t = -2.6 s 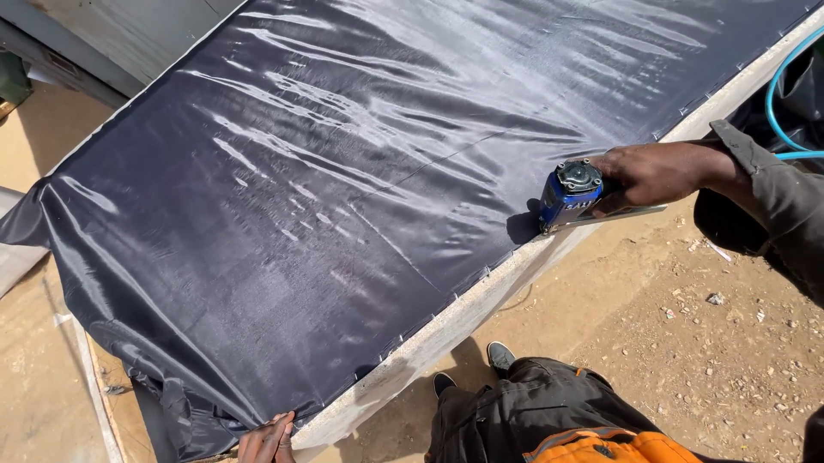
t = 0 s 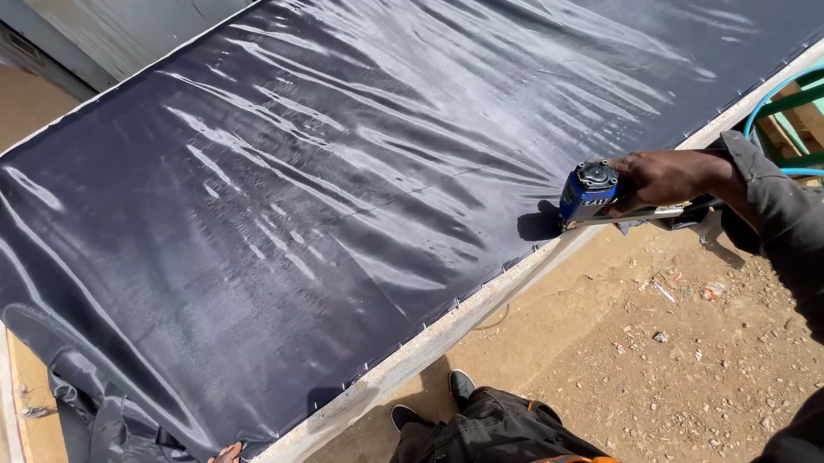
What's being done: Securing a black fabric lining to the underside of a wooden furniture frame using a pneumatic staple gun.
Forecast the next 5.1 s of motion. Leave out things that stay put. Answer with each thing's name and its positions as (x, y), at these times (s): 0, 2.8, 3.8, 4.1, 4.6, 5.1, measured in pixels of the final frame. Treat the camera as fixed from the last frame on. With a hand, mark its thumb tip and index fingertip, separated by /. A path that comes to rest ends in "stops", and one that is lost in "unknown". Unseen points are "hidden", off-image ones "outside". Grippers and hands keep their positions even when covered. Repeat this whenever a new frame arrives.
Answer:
blue pneumatic staple gun: (590, 194) hidden outside (450, 437) outside outside
black fabric lining: hidden (185, 268) (142, 322) (118, 342) (113, 365) (45, 397)
right hand: (612, 213)/(592, 190) (512, 248)/(506, 239) outside/(350, 443) (462, 444)/(454, 406) outside outside

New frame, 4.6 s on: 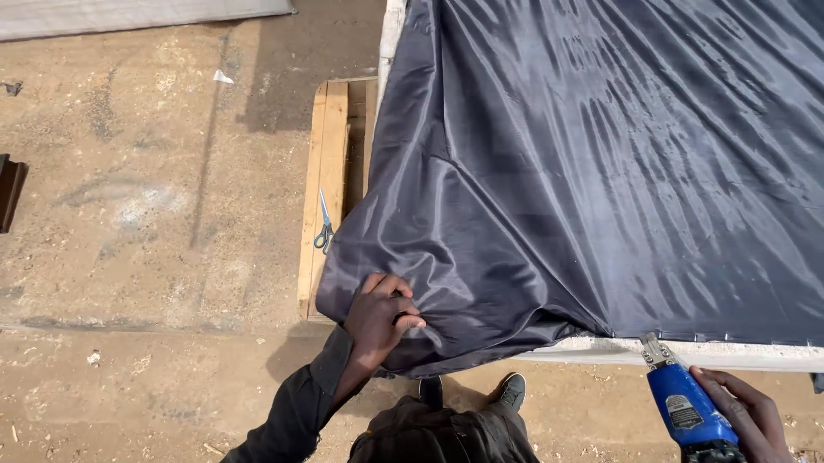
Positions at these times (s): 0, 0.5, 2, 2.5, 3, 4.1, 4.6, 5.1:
blue pneumatic staple gun: (686, 405) (701, 401) (766, 452) outside hidden (446, 297) (440, 299) (411, 305)
black fabric lining: (592, 180) (603, 171) (570, 160) hidden hidden (509, 175) (494, 180) (515, 169)
left hand: (417, 327)/(419, 308) (421, 246)/(429, 231) (371, 333)/(379, 334) unknown
right hand: (678, 449)/(702, 372) (711, 411)/(710, 358) outside/(761, 412) unknown

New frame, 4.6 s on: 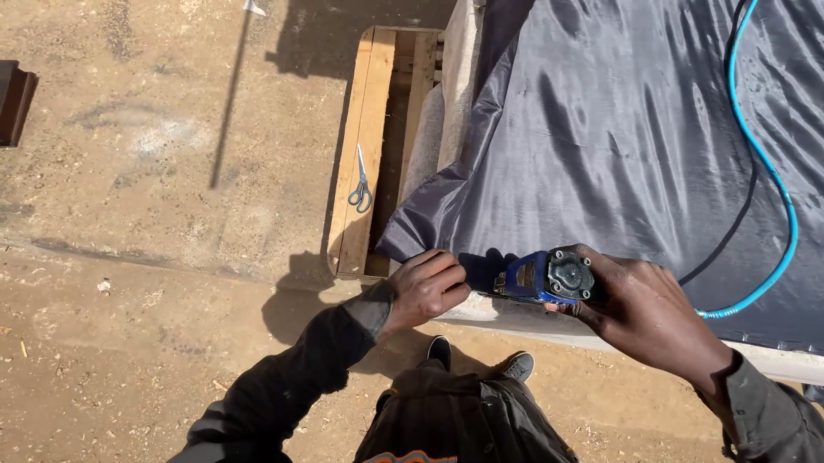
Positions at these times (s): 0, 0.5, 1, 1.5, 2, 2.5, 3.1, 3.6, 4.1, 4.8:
blue pneumatic staple gun: (547, 278) (515, 279) (493, 276) (492, 285) (497, 281) (521, 282) (551, 287) (584, 292) (599, 299) (621, 306)
black fabric lining: (637, 161) (645, 153) (627, 145) (618, 155) (623, 161) (639, 166) (651, 169) (674, 171) (675, 181) (684, 183)
left hand: (457, 268)/(458, 287) (450, 297)/(448, 300) (439, 313)/(444, 311) (438, 313)/(448, 304) (439, 311)/(442, 306) (438, 305)/(448, 303) (438, 302)/(447, 304) (436, 300)/(450, 305) (442, 296)/(458, 300) (433, 302)/(452, 302)
right hand: (555, 311)/(564, 249) (532, 309)/(531, 268) (517, 308)/(506, 252) (522, 309)/(506, 254) (519, 309)/(511, 255) (546, 307)/(535, 254) (581, 310)/(567, 255) (613, 316)/(599, 254) (626, 323)/(612, 259) (646, 330)/(635, 271)

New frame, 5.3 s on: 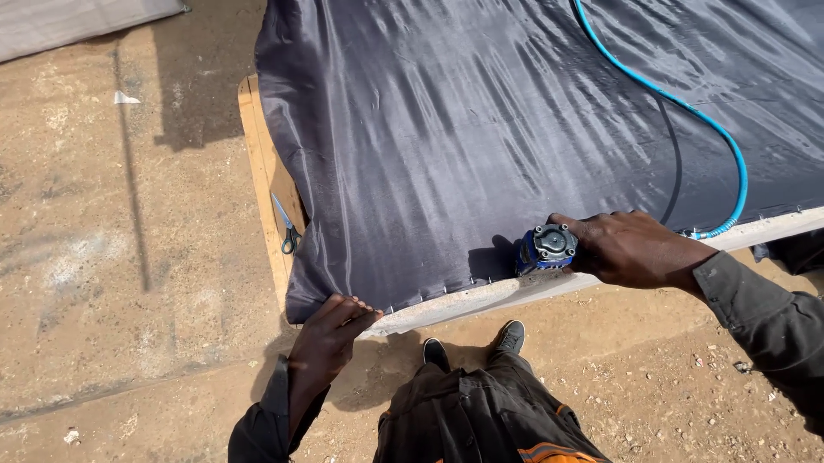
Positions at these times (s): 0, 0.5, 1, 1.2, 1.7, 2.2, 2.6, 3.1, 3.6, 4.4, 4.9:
blue pneumatic staple gun: (546, 250) (577, 244) (624, 234) (630, 236) (589, 247) (594, 260) (592, 253) (623, 257) (619, 258) (629, 259) (613, 258)
black fabric lining: (515, 129) (510, 129) (519, 128) (515, 118) (507, 125) (524, 123) (524, 123) (510, 117) (507, 112) (524, 118) (521, 134)
left hand: (354, 319)/(381, 312) (352, 320)/(381, 311) (340, 321)/(379, 312) (339, 322)/(378, 311) (342, 321)/(379, 307) (348, 318)/(380, 309) (355, 316)/(382, 305) (379, 317)/(401, 307) (532, 272)/(539, 261) (537, 277)/(534, 260) (537, 276)/(534, 277)
right hand: (570, 265)/(546, 215) (607, 260)/(582, 208) (647, 253)/(620, 203) (658, 253)/(625, 205) (616, 264)/(586, 218) (621, 274)/(594, 228) (616, 273)/(593, 223) (641, 281)/(629, 230) (612, 289)/(638, 263) (611, 287)/(636, 275) (609, 290)/(624, 252)

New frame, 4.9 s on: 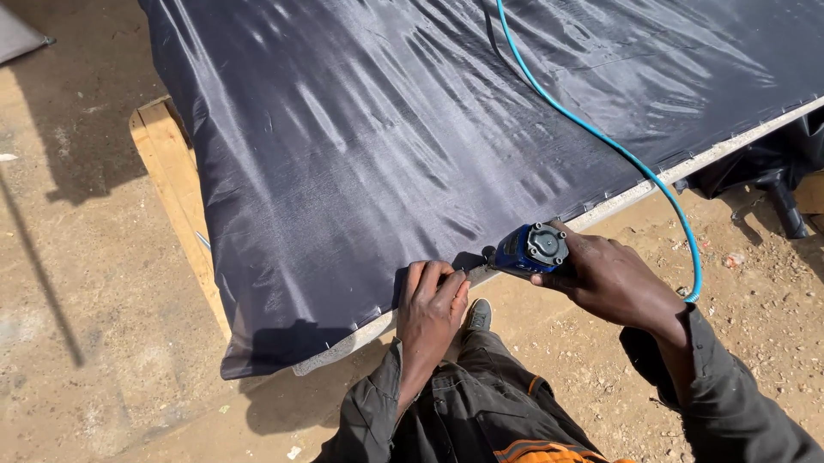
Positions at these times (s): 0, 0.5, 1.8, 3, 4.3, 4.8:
blue pneumatic staple gun: (532, 250) (511, 256) (505, 250) (573, 246) (577, 194) (545, 203)
black fabric lining: (418, 141) (424, 135) (424, 126) (435, 109) (431, 78) (431, 78)
left hand: (464, 282)/(462, 284) (459, 293)/(456, 294) (466, 279)/(466, 282) (463, 283)/(467, 276) (523, 257)/(512, 234) (548, 254)/(527, 222)
right hand: (533, 283)/(541, 241) (524, 286)/(520, 230) (524, 276)/(513, 217) (566, 276)/(569, 242) (583, 221)/(561, 188) unknown

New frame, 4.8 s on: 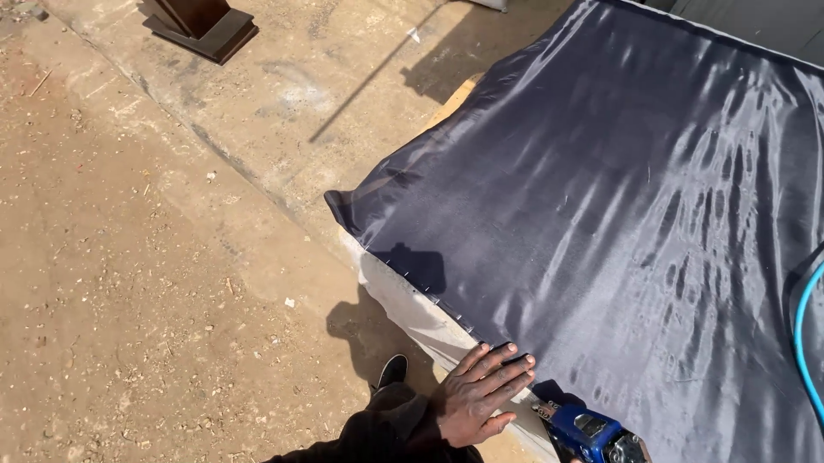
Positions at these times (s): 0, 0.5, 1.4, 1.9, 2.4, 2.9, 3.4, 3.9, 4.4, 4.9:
blue pneumatic staple gun: (587, 417) (592, 425) (384, 280) (420, 310) (509, 348) (511, 340) (500, 323) (466, 279) stops
black fabric lining: (618, 219) (618, 219) (618, 219) (618, 219) (618, 219) (562, 203) (519, 182) (532, 204) (526, 191) (547, 196)
left hand: (518, 416)/(534, 372) (482, 384)/(508, 366) unknown

